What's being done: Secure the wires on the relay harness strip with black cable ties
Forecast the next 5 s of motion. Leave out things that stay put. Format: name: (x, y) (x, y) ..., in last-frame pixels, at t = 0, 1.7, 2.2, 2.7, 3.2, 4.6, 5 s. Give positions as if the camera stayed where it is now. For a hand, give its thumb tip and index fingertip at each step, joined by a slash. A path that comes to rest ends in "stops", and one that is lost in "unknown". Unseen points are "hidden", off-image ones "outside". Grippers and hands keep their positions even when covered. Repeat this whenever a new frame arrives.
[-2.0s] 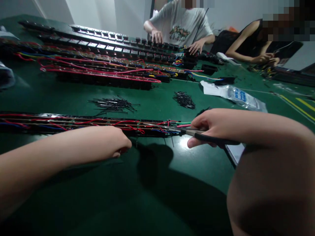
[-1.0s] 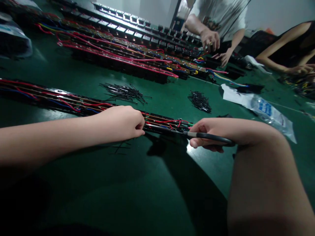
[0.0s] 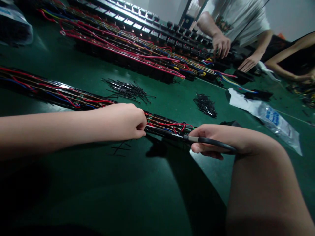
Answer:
grey-handled scissors: (193, 139) (260, 142) (264, 151) (248, 162) (235, 157) (229, 156) (229, 155)
left hand: (143, 132)/(136, 136) (148, 141)/(144, 143) (176, 146)/(177, 150) (179, 146)/(175, 150) stops
right hand: (185, 151)/(200, 151) (244, 153)/(249, 154) (253, 168)/(265, 172) (239, 174)/(255, 180) (231, 173)/(247, 175) (225, 171)/(239, 171) (222, 167)/(239, 169)

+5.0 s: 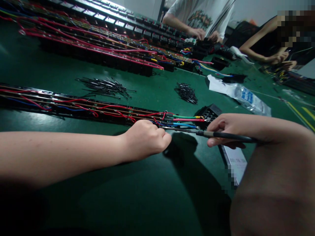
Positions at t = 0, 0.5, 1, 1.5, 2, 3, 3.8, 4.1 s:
grey-handled scissors: (208, 134) (198, 99) (165, 90) (155, 90) stops
left hand: (161, 135)/(158, 139) (152, 139)/(148, 141) (100, 130)/(107, 134) (98, 130)/(102, 135) (97, 142)/(101, 137) (100, 136)/(101, 140) (101, 134)/(100, 139) (100, 132)/(106, 133)
right hand: (202, 146)/(217, 145) (190, 111)/(197, 116) (165, 92)/(167, 92) (110, 140)/(105, 135) (109, 148)/(114, 135) (114, 138)/(111, 136) (117, 131)/(116, 135) (114, 132)/(112, 133)

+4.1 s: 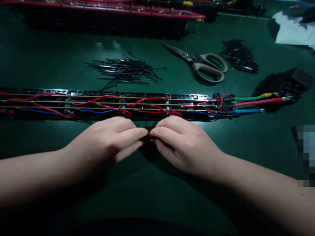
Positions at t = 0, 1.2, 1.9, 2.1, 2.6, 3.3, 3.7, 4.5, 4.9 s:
left hand: (139, 140)/(144, 138) (139, 139)/(144, 133) (134, 137)/(147, 131) (134, 138)/(148, 133) (131, 136)/(149, 133) (137, 138)/(150, 137) (140, 139)/(143, 137) (141, 133)/(140, 135) (137, 138)/(138, 142)

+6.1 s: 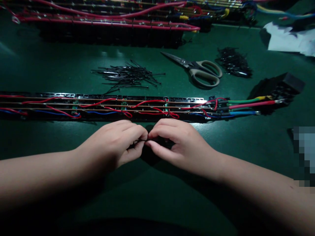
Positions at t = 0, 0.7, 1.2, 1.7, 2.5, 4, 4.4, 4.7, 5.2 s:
bunch of black cable tie offcuts: (145, 141) (152, 143) (153, 145) (153, 147) hidden hidden hidden hidden hidden
left hand: (141, 139)/(143, 142) (148, 141)/(149, 143) (149, 143)/(151, 144) (149, 148)/(155, 147) (146, 144)/(153, 147) (143, 145)/(152, 147) stops
right hand: (147, 142)/(147, 141) (151, 140)/(145, 144) (151, 143)/(148, 149) stops

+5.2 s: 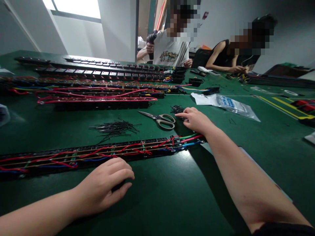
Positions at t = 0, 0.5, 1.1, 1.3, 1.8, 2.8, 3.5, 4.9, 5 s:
right hand: (185, 120)/(176, 115) (182, 120)/(172, 112) (184, 120)/(171, 116) (186, 119)/(174, 117) (189, 120)/(177, 119) (181, 120)/(179, 123) (178, 122)/(177, 124) (179, 123)/(180, 118) (179, 122)/(180, 118)

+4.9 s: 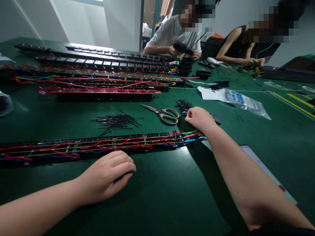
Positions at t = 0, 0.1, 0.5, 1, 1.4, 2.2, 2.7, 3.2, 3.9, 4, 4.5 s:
left hand: (128, 170)/(135, 172) (128, 170)/(135, 171) (128, 170)/(135, 171) (128, 170)/(135, 171) (128, 170)/(135, 171) (128, 170)/(135, 171) (128, 171)/(135, 173) (125, 171)/(129, 175) (122, 173)/(129, 175) (121, 174)/(129, 175) (123, 176)/(127, 180)
right hand: (183, 117)/(185, 112) (183, 117)/(185, 112) (195, 112)/(195, 112) (180, 116)/(180, 111) (192, 115)/(193, 115) (192, 118)/(194, 117) (190, 112)/(189, 113) (136, 164)/(142, 166) (144, 145)/(141, 135) (145, 145)/(141, 135) (143, 147)/(140, 136)

